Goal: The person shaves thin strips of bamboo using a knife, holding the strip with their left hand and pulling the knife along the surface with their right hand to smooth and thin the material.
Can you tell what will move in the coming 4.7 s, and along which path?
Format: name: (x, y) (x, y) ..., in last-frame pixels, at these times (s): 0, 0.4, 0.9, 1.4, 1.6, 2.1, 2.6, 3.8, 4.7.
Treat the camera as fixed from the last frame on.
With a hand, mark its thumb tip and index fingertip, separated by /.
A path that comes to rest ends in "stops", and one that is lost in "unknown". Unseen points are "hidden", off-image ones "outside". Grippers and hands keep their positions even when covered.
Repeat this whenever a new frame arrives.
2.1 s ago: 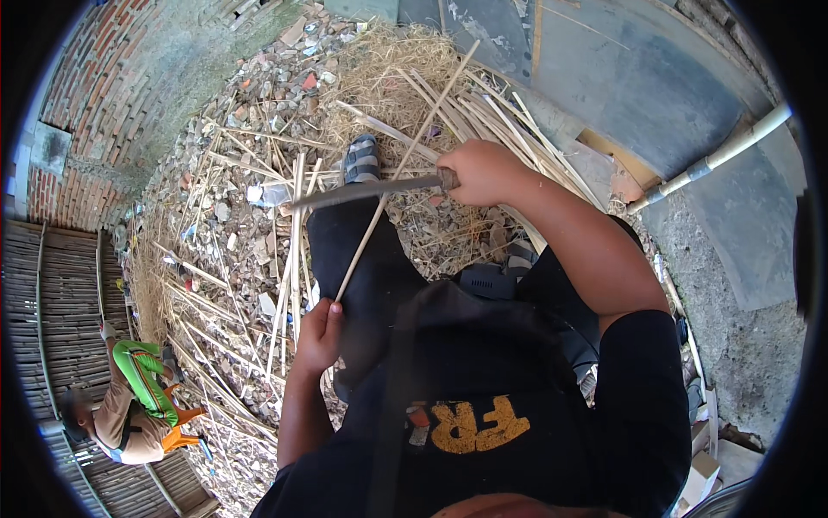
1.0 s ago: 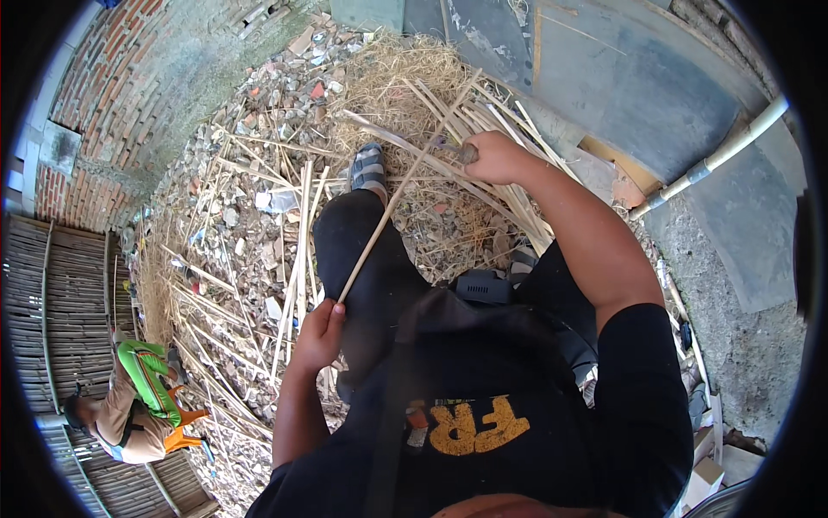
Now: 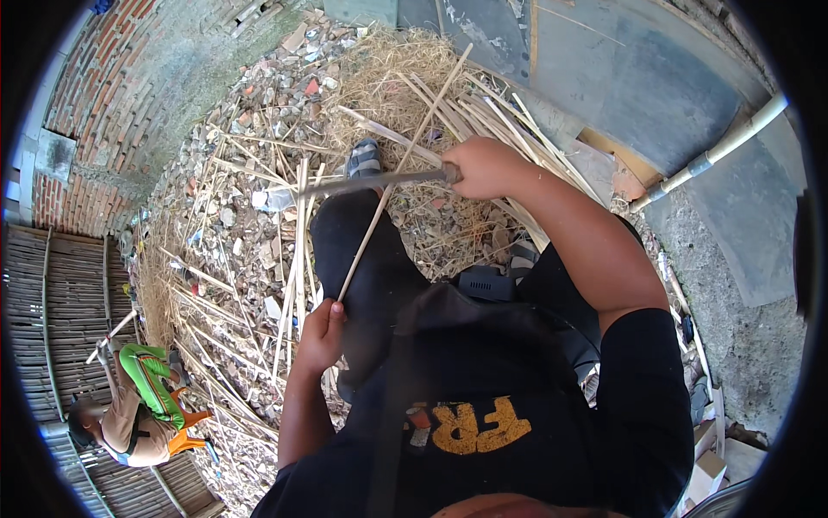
long-bladed knife: (388, 179) (388, 169) (387, 194) (387, 185) (413, 128) (442, 116) (440, 115) (409, 127) (397, 149)
right hand: (463, 185)/(462, 175) (455, 186)/(462, 178) (462, 188)/(461, 178) (461, 182)/(464, 171) (476, 159)/(476, 152) (477, 152)/(479, 145) (477, 150)/(478, 146) (476, 159)/(478, 149) (472, 170)/(469, 157)

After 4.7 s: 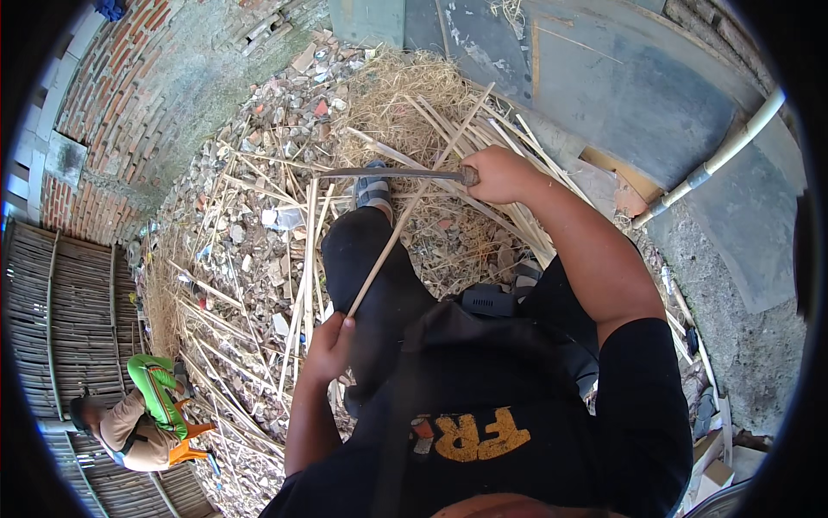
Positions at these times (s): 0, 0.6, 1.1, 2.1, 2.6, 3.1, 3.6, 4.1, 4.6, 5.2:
long-bladed knife: (404, 172) (404, 182) (401, 190) (400, 184) (416, 151) (411, 164) (412, 165) (417, 153) (410, 170) (414, 170)

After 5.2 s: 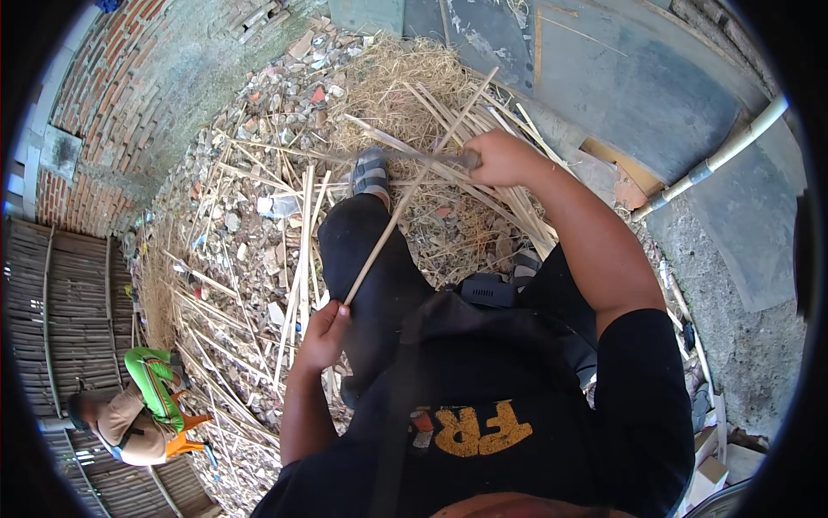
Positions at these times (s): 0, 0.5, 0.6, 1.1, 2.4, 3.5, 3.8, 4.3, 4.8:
long-bladed knife: (414, 157) (423, 154) (432, 130) (423, 130) (417, 152) (396, 194) (423, 146) (400, 182) (404, 168)
right hand: (479, 176)/(479, 167) (477, 174)/(480, 165) (476, 167)/(482, 157) (486, 164)/(480, 157) (479, 177)/(481, 168) (473, 196)/(468, 186) (488, 169)/(487, 164) (468, 191)/(472, 180) (475, 185)/(473, 178)

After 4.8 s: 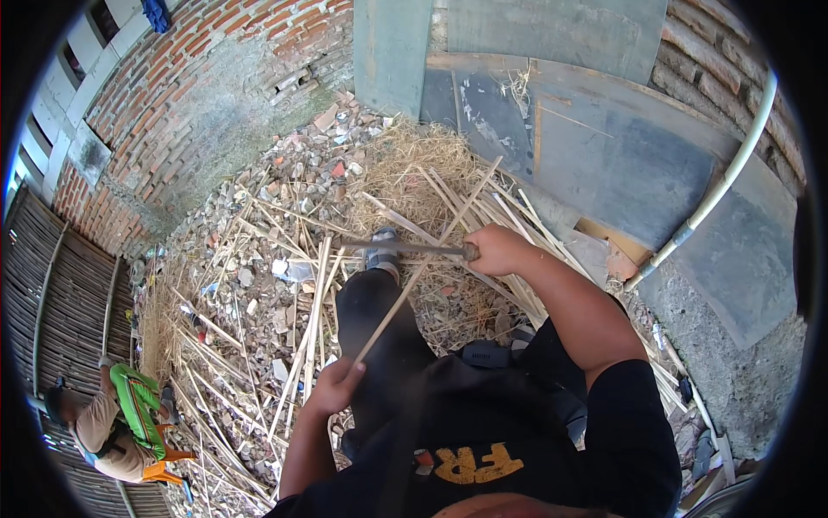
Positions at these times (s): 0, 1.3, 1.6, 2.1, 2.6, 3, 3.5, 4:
long thin bamboo strip: (428, 260) (426, 258) (427, 262) (429, 260) (417, 253) (408, 251) (413, 255) (416, 261)
long-bladed knife: (415, 247) (446, 211) (407, 263) (405, 260) (411, 254) (411, 232) (418, 225) (420, 231)
right hand: (476, 265)/(475, 259) (487, 252)/(485, 249) (473, 269)/(470, 264) (468, 270)/(469, 262) (466, 270)/(469, 262) (469, 263)/(472, 257) (476, 256)/(477, 251) (481, 257)/(477, 254)

